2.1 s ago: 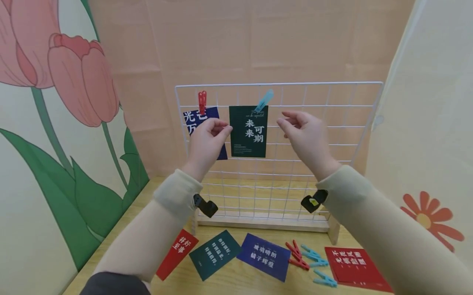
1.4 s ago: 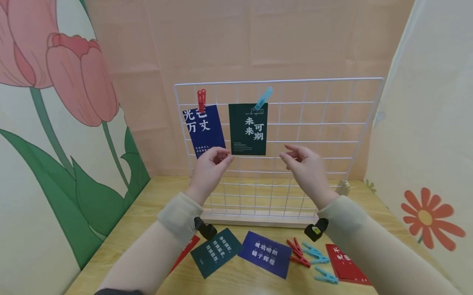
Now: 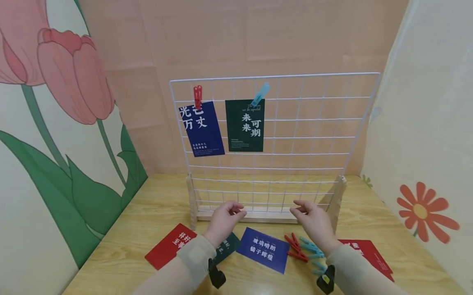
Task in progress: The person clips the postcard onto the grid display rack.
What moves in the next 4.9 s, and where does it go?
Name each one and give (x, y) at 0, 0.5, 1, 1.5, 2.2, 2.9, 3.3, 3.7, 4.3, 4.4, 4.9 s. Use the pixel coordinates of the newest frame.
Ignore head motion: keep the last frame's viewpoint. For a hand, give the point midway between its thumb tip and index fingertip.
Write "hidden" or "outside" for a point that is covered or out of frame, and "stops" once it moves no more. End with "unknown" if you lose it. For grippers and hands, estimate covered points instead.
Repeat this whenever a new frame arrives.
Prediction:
blue landscape postcard: (263, 250) (263, 250) (263, 250) (263, 250) (264, 252) (264, 252) (264, 247) (263, 244) (267, 238) (267, 235) (272, 225)
red clothespin: (293, 243) (293, 243) (293, 243) (293, 243) (292, 239) (293, 232) (297, 227) (300, 231) (302, 223) (304, 218) (312, 202)
left hand: (253, 210) (256, 224) (258, 231) (259, 234) (258, 239) (257, 237) (256, 229) (254, 226) (255, 221) (255, 219) (258, 208)
right hand: (300, 205) (301, 221) (301, 231) (299, 234) (297, 237) (296, 233) (301, 226) (307, 226) (313, 217) (315, 213) (324, 197)

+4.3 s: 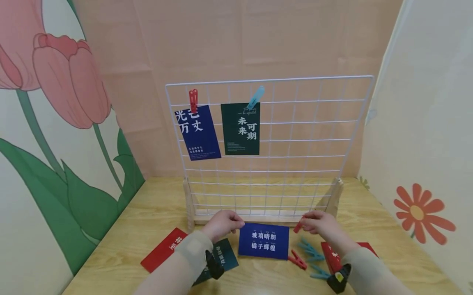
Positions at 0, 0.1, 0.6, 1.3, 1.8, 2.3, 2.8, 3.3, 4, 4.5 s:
blue landscape postcard: (264, 241) (264, 238) (269, 228) (283, 202) (290, 179) (294, 156) (299, 137) (302, 127) (300, 123) (300, 122)
red clothespin: (299, 225) (301, 221) (309, 204) (322, 177) (332, 155) (343, 132) (350, 110) (353, 98) (315, 92) (308, 95)
left hand: (252, 224) (253, 223) (255, 211) (265, 187) (270, 165) (274, 143) (280, 125) (284, 113) (283, 107) (283, 106)
right hand: (310, 219) (313, 215) (321, 199) (336, 172) (346, 153) (359, 128) (369, 104) (371, 92) (331, 85) (322, 86)

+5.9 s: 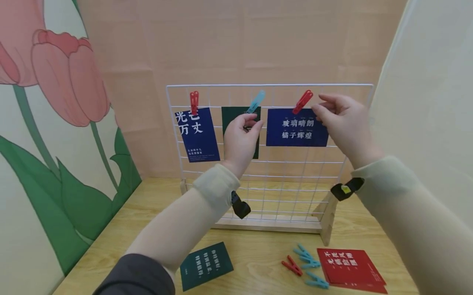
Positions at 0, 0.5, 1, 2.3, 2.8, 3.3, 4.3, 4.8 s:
red clothespin: (292, 266) (292, 266) (292, 266) (292, 266) (292, 266) (292, 266) (288, 255) (288, 249)
left hand: (269, 119) (259, 136) (247, 158) (227, 214) (224, 231) (229, 243) (230, 250) (231, 247)
right hand: (323, 100) (319, 129) (310, 158) (299, 225) (298, 243) (297, 255) (292, 258) (291, 252)

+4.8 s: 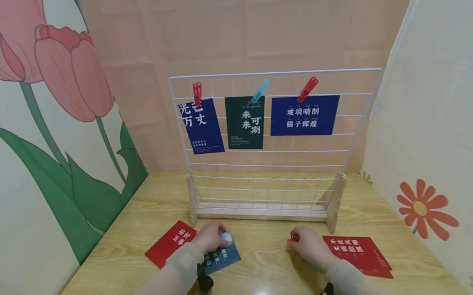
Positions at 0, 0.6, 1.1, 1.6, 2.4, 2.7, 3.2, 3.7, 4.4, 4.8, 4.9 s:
green postcard with three text lines: (220, 254) (222, 246) (226, 243) (226, 230) (219, 222) (216, 213) (214, 197) (213, 188) (206, 182) stops
red clothespin: (294, 238) (292, 237) (287, 229) (281, 218) (264, 202) (256, 195) (244, 183) (231, 173) (222, 167) (220, 165) (219, 165)
left hand: (237, 237) (234, 217) (231, 213) (223, 207) (215, 202) (211, 196) (208, 181) (207, 173) (200, 166) stops
right hand: (297, 241) (295, 232) (293, 225) (287, 214) (271, 198) (263, 192) (251, 181) (239, 171) (232, 166) (228, 165) (227, 164)

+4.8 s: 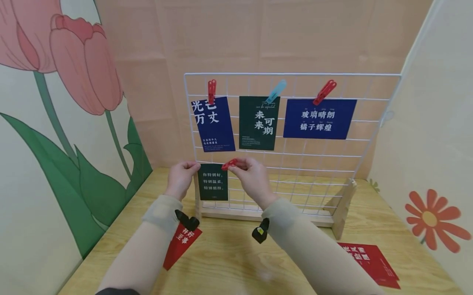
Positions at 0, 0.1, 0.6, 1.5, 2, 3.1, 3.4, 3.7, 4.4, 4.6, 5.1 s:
red clothespin: (230, 165) (229, 164) (225, 162) (219, 161) (218, 160) stops
left hand: (208, 165) (208, 165) (208, 164) (208, 164) (208, 163) (209, 162) (207, 162) (205, 164) (201, 191) (198, 201) (192, 220)
right hand: (238, 165) (237, 164) (233, 162) (226, 161) (225, 160) (224, 157) (227, 160) (231, 167) (251, 198) (260, 206) (289, 219)

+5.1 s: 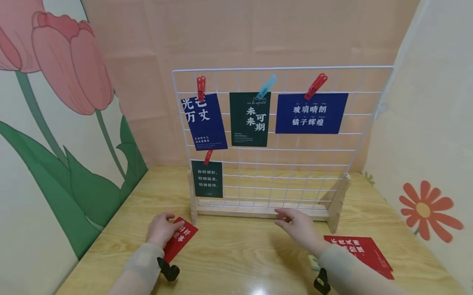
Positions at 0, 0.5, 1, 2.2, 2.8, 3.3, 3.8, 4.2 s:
red postcard with four characters: (178, 239) (178, 239) (178, 239) (179, 244) (175, 252) (188, 237) (218, 223) (229, 215)
light blue clothespin: hidden (310, 241) (310, 241) (307, 234) (306, 230) (305, 222) (295, 210) (288, 200)
left hand: (187, 219) (187, 225) (186, 227) (187, 228) (185, 224) (193, 209) (211, 199) (222, 193)
right hand: (284, 216) (319, 223) (318, 235) (312, 236) (311, 228) (307, 219) (298, 204) (293, 195)

